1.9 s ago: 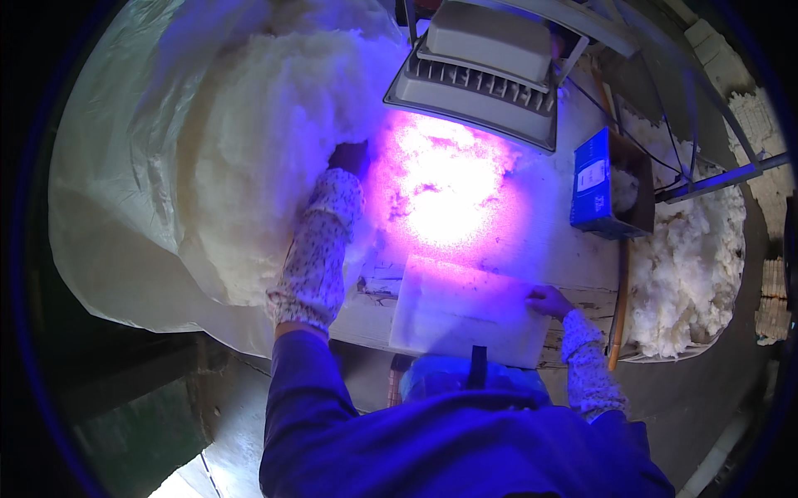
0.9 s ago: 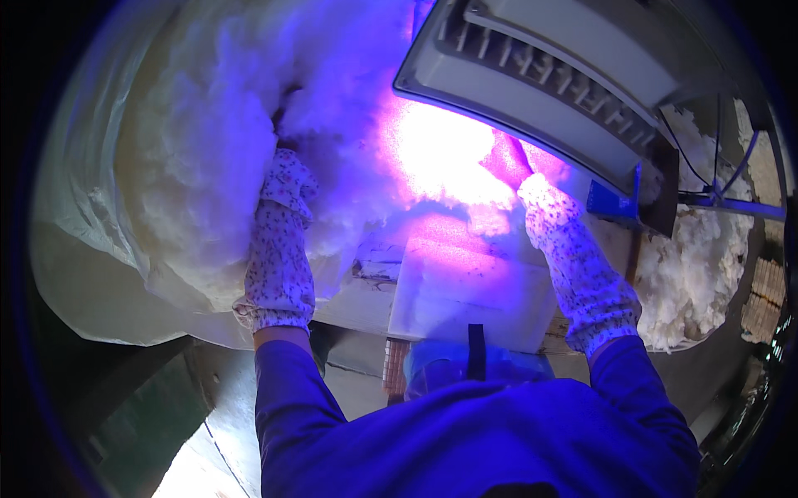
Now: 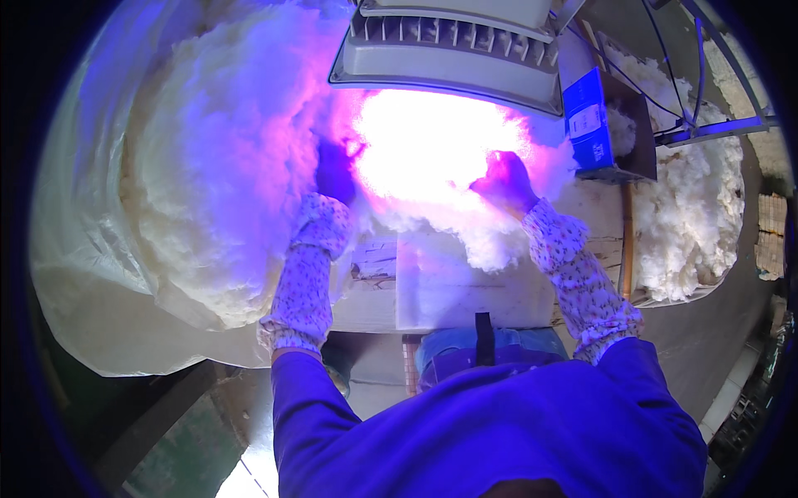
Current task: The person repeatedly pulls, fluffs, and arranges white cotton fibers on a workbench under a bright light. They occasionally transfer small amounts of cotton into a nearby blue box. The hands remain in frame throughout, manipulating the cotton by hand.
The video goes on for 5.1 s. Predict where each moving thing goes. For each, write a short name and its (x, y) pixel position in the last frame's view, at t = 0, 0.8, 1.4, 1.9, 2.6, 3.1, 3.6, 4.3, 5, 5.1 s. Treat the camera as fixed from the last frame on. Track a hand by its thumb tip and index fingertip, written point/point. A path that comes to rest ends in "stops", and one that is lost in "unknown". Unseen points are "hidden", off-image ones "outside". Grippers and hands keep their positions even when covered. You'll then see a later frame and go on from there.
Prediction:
large fluffy white cotton clump: (436, 168) (452, 172) (454, 180) (456, 189) (459, 188) (446, 186) (445, 189) (445, 192) (456, 196) (456, 197)
small wispy cotton tuft: hidden hidden hidden hidden hidden (566, 208) (535, 208) (637, 190) (610, 120) (604, 120)
right hand: (474, 185)/(479, 157) (520, 236)/(539, 193) (535, 234)/(547, 211) (513, 229)/(516, 223) (507, 219)/(512, 219) (561, 206)/(559, 204) (533, 210)/(533, 212) (665, 196)/(661, 191) (611, 115)/(610, 109) (607, 117)/(608, 111)

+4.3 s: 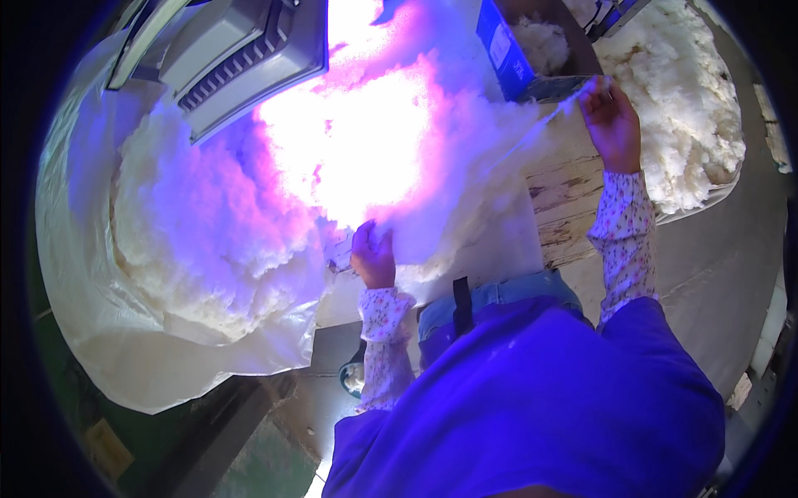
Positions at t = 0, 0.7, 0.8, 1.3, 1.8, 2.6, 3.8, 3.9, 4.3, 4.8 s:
large fluffy white cotton clump: (387, 168) (406, 169) (407, 170) (404, 171) (400, 162) (388, 157) (402, 156) (402, 156) (390, 155) (383, 156)
small wispy cotton tuft: (580, 92) (548, 38) (542, 41) (535, 43) hidden hidden hidden hidden hidden hidden
left hand: (387, 232)/(371, 221) (387, 253)/(375, 244) (386, 254)/(375, 245) (386, 252)/(375, 241) (384, 245)/(368, 230) (430, 220)/(418, 199) (477, 177)/(466, 154) (449, 160)/(426, 136) (407, 176)/(372, 159) (402, 187)/(389, 183)
right hand: (616, 86)/(607, 82) (547, 33)/(545, 27) (543, 36)/(543, 31) (538, 55)/(535, 50) (580, 52)/(579, 43) (494, 162)/(493, 151) (557, 35)/(560, 26) (559, 42)/(561, 36) (434, 118)/(437, 113) (461, 101)/(458, 102)

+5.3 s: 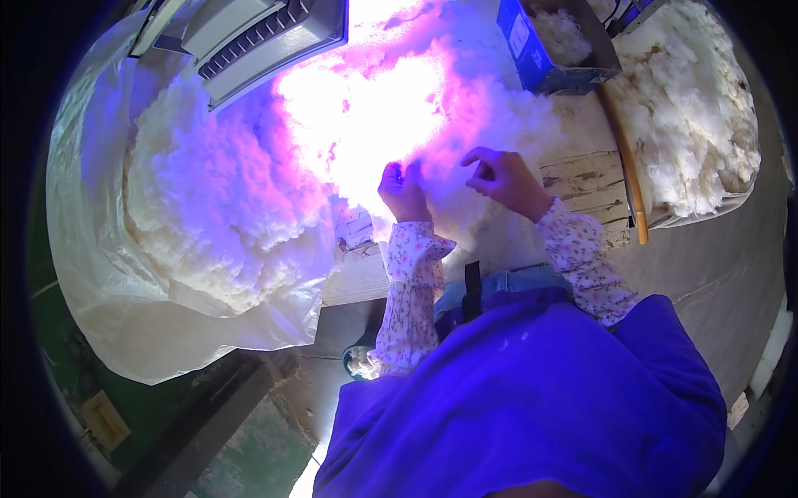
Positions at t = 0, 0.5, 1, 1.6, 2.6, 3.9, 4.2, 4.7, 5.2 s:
large fluffy white cotton clump: (399, 137) (397, 138) (398, 141) (394, 144) (398, 150) (417, 153) (413, 141) (407, 141) (420, 149)
left hand: (415, 160)/(411, 165) (475, 181)/(465, 161) (478, 196)/(477, 177) (460, 162)/(416, 136) (483, 182)/(474, 162) (462, 184)/(460, 171) (461, 155)/(442, 147) (441, 164)/(442, 166) (381, 194)/(375, 191)
right hand: (471, 177)/(471, 172) (485, 166)/(481, 163) (427, 136)/(420, 126) (486, 134)/(483, 130) (434, 138)/(431, 133) (571, 72)/(574, 68) (484, 174)/(492, 137) (490, 172)/(486, 130) (565, 138)/(562, 124)

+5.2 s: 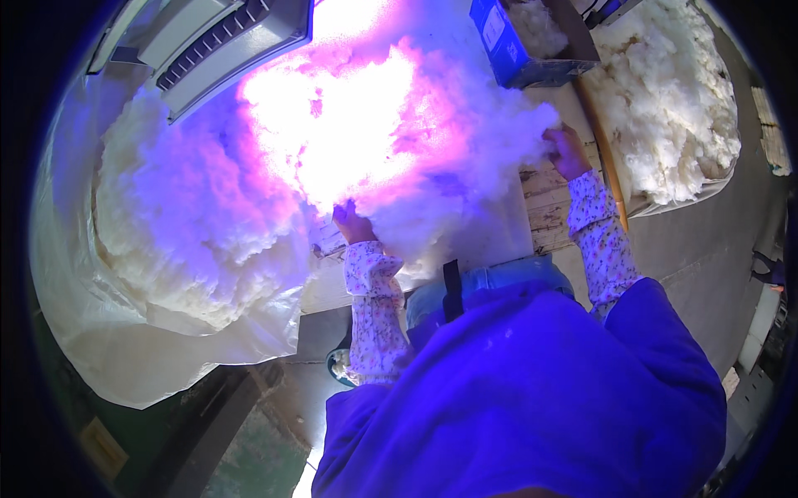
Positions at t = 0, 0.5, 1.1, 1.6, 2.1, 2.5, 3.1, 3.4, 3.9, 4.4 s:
large fluffy white cotton clump: (393, 147) (387, 159) (372, 171) (377, 145) (371, 143) (369, 147) (367, 146) (366, 146) (387, 153) (375, 158)
left hand: (354, 195)/(348, 192) (333, 210)/(320, 202) (291, 237)/(275, 233) (403, 165)/(402, 161) (420, 175)/(416, 164) (409, 169)/(409, 159) (398, 172)/(399, 163) (455, 172)/(422, 144) (454, 169)/(435, 146) (376, 174)/(344, 172)
right hand: (542, 130)/(539, 116) (493, 126)/(505, 96) (446, 101)/(443, 103) (487, 97)/(482, 91) (428, 150)/(430, 129) (444, 165)/(440, 141) (445, 153)/(447, 142) (453, 144)/(453, 144) (540, 12)/(540, 7) (429, 143)/(423, 137)

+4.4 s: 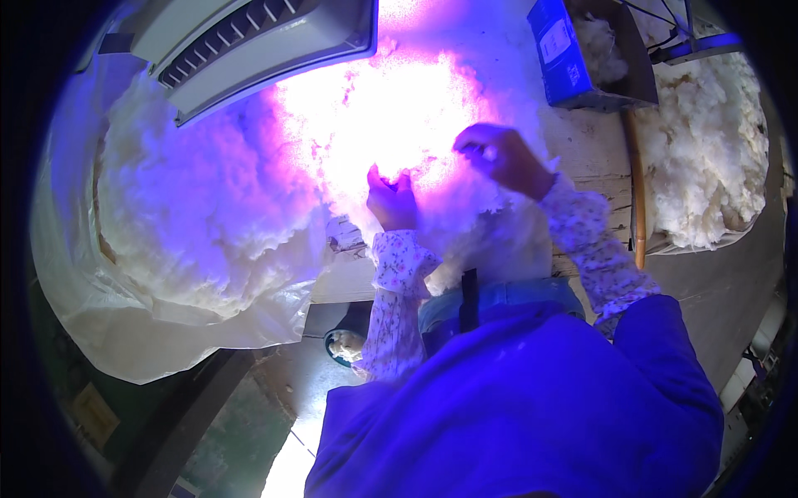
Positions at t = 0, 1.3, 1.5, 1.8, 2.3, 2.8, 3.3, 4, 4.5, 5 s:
small white cotton tuft: hidden (426, 169) (471, 143) (602, 32) hidden hidden hidden hidden hidden hidden
left hand: (403, 172)/(370, 165) (408, 171)/(407, 177) (390, 171)/(389, 172) (447, 162)/(438, 151) (422, 160)/(421, 156) (438, 150)/(436, 150) (436, 153)/(430, 151) (461, 167)/(439, 158) (473, 170)/(446, 144) (470, 172)/(459, 152)
right hand: (467, 155)/(461, 147) (428, 170)/(433, 163) (468, 140)/(469, 138) (597, 40)/(598, 34) (540, 132)/(547, 119) (514, 141)/(510, 120) (522, 143)/(523, 116) (476, 152)/(476, 145) (475, 162)/(473, 157) (480, 158)/(481, 150)

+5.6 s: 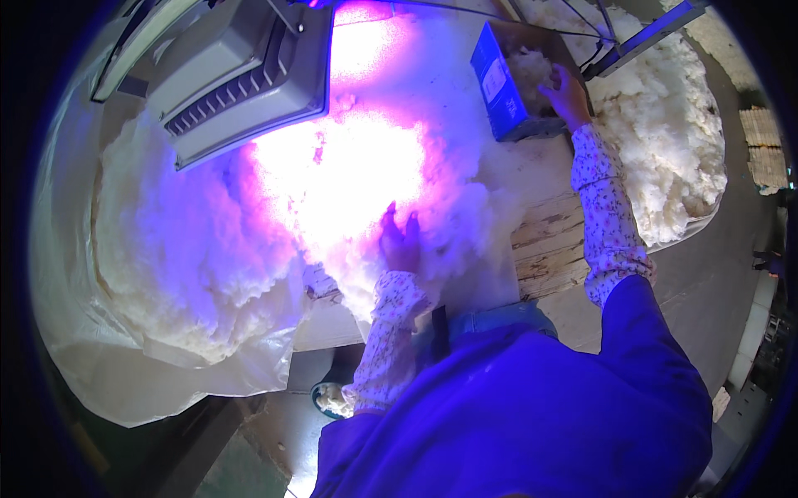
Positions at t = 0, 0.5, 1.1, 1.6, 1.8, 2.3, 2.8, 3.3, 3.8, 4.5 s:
left hand: (413, 224)/(392, 213) (421, 233)/(395, 220) (410, 210)/(393, 199) (395, 217)/(376, 213) (396, 217)/(382, 210) (395, 222)/(393, 208) (406, 226)/(401, 213) (441, 241)/(429, 220) (455, 219)/(422, 205) (423, 194)/(413, 189)
right hand: (543, 75)/(549, 66) (467, 210)/(472, 199) (463, 187)/(460, 172) (508, 182)/(506, 166) (502, 177)/(508, 159) (450, 179)/(451, 175) (439, 239)/(437, 231) (462, 181)/(460, 170) (458, 213)/(441, 195) (467, 196)/(465, 189)

